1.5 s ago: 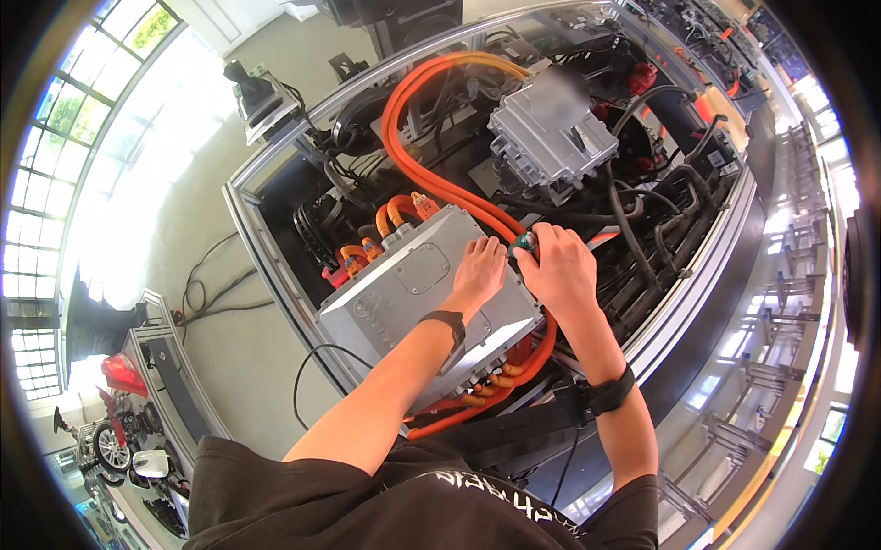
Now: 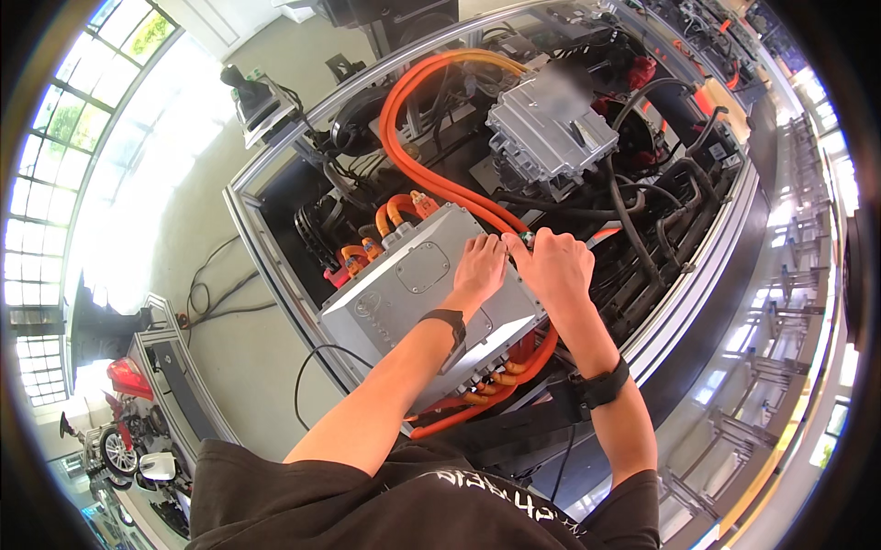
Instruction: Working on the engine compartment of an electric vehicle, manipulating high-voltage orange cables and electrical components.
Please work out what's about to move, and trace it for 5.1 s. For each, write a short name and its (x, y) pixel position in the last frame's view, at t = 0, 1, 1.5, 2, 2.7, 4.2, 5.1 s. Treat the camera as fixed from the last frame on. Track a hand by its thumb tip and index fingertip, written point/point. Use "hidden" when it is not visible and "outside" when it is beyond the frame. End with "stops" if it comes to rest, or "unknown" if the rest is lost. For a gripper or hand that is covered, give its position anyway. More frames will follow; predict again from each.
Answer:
green-handled screwdriver: (527, 239) (522, 254) (523, 251) (514, 251) (517, 252) (525, 245) (526, 248)
right hand: (513, 235)/(544, 251) (519, 253)/(539, 244) (522, 249)/(538, 248) (515, 255)/(534, 246) (521, 254)/(528, 239) (531, 245)/(534, 229) (531, 245)/(543, 213)

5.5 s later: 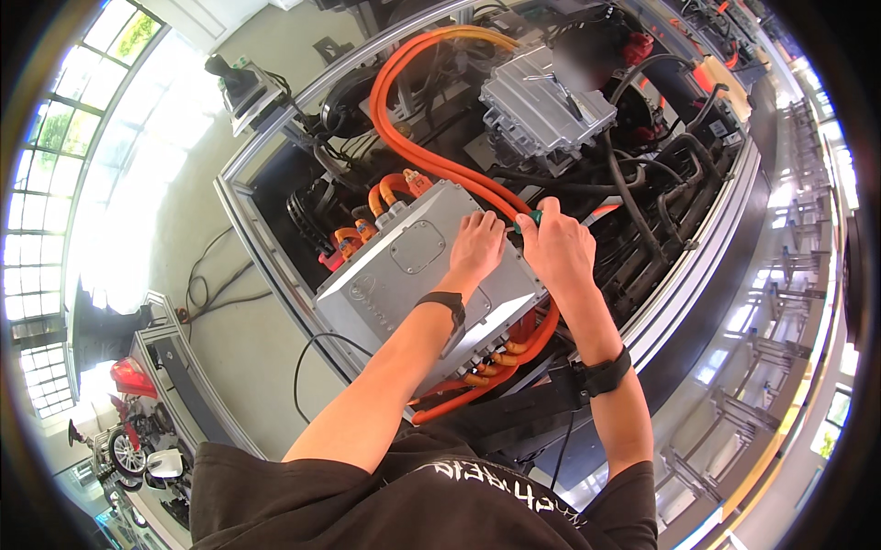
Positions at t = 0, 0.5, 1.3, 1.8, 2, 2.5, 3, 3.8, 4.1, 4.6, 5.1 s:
green-handled screwdriver: (527, 221) (510, 228) (525, 221) (518, 224) (516, 226) (517, 219) (523, 216) (517, 217) (522, 215) (521, 220) (513, 224)
right hand: (524, 223)/(539, 211) (520, 229)/(517, 206) (521, 222)/(537, 206) (526, 220)/(524, 191) (527, 222)/(518, 189) (517, 216)/(531, 202) (520, 223)/(541, 216) (515, 221)/(533, 195) (517, 216)/(536, 204) (515, 216)/(532, 201) (513, 226)/(519, 196)

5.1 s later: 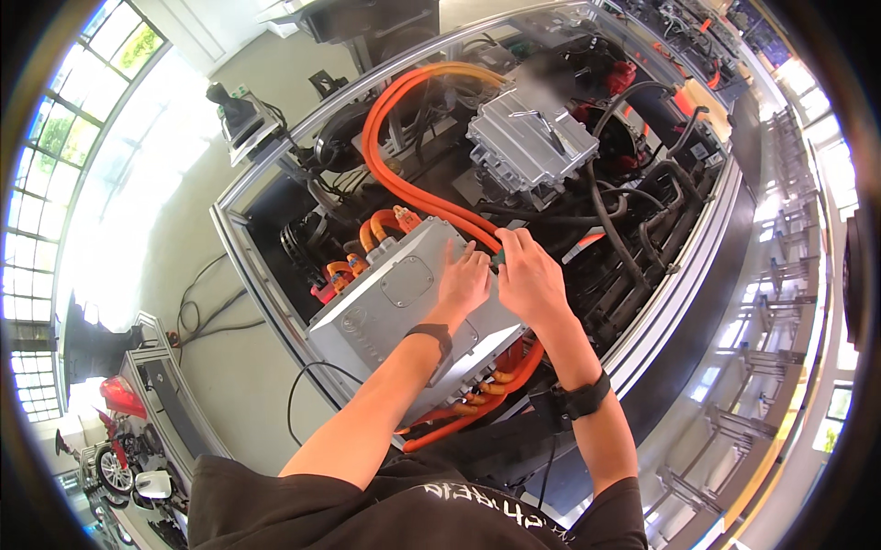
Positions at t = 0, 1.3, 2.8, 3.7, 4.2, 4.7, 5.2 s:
green-handled screwdriver: (498, 258) (502, 267) (522, 377) stops
left hand: (487, 265)/(484, 257) (487, 265)/(484, 258) (465, 261)/(468, 255) (369, 310)/(371, 304) (374, 317)/(378, 312) stops
right hand: (499, 260)/(503, 232) (514, 263)/(513, 249) (530, 384)/(531, 370) (541, 385)/(542, 371) stops

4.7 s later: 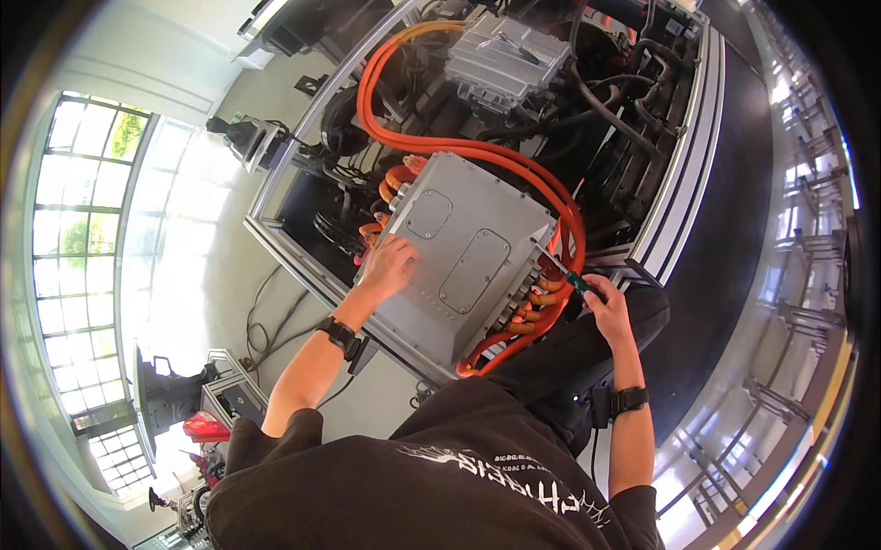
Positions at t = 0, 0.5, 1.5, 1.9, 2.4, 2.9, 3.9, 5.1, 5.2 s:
left hand: (410, 261)/(414, 254) (412, 258)/(415, 249) (411, 255)/(413, 247) (412, 259)/(416, 251) (412, 259)/(417, 250) (412, 257)/(418, 248) (415, 261)/(421, 252) (486, 210)/(493, 187) (488, 206)/(495, 183)

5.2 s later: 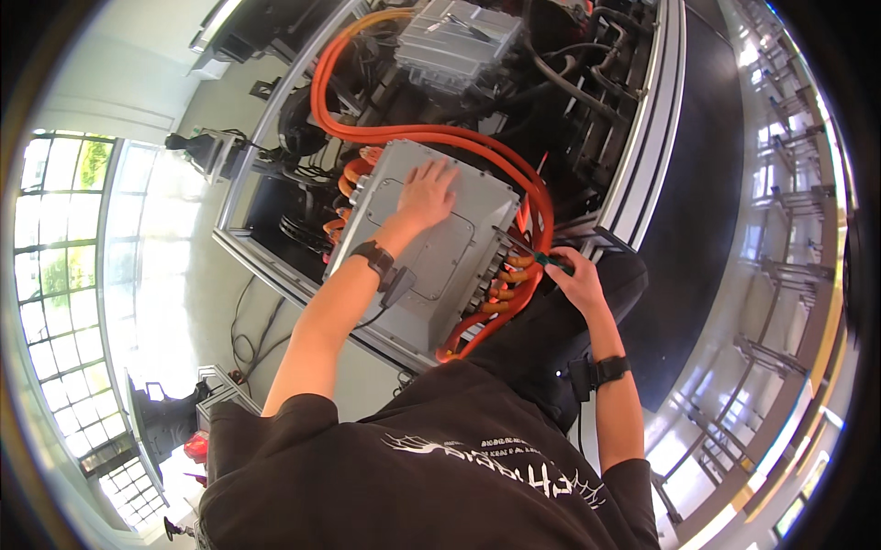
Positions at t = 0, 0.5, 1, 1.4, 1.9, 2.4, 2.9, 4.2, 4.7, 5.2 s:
green-handled screwdriver: (542, 258) (553, 257) (552, 255) (543, 258) (524, 217) (473, 134) (450, 129) (437, 136) (437, 130) (426, 125)
left hand: (449, 187)/(453, 163) (449, 186)/(455, 163) (449, 184)/(454, 161) (448, 187)/(453, 163) (456, 189)/(459, 162) (459, 195)/(462, 166) stops
right hand: (546, 262)/(551, 246) (555, 259)/(561, 255) (558, 257)/(562, 252) (550, 265)/(555, 257) (528, 213)/(531, 201) (477, 132)/(480, 121) (451, 123)/(458, 117) (446, 131)/(446, 122) (429, 110)/(457, 110) (419, 108)/(434, 99)

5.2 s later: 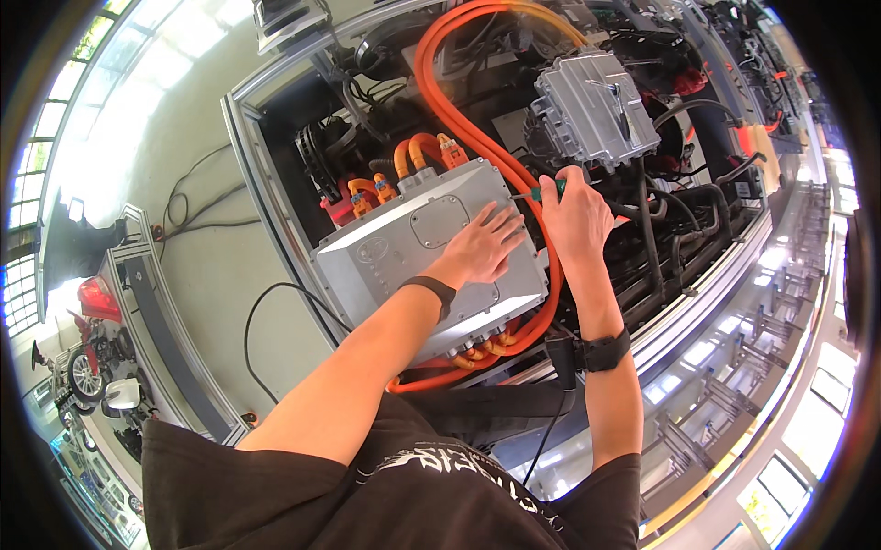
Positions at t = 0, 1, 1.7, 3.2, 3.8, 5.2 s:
right hand: (549, 176)/(565, 177) (542, 194)/(552, 162) (547, 173)/(565, 165) (552, 189)/(562, 174) (539, 179)/(557, 181) (549, 171)/(568, 188)

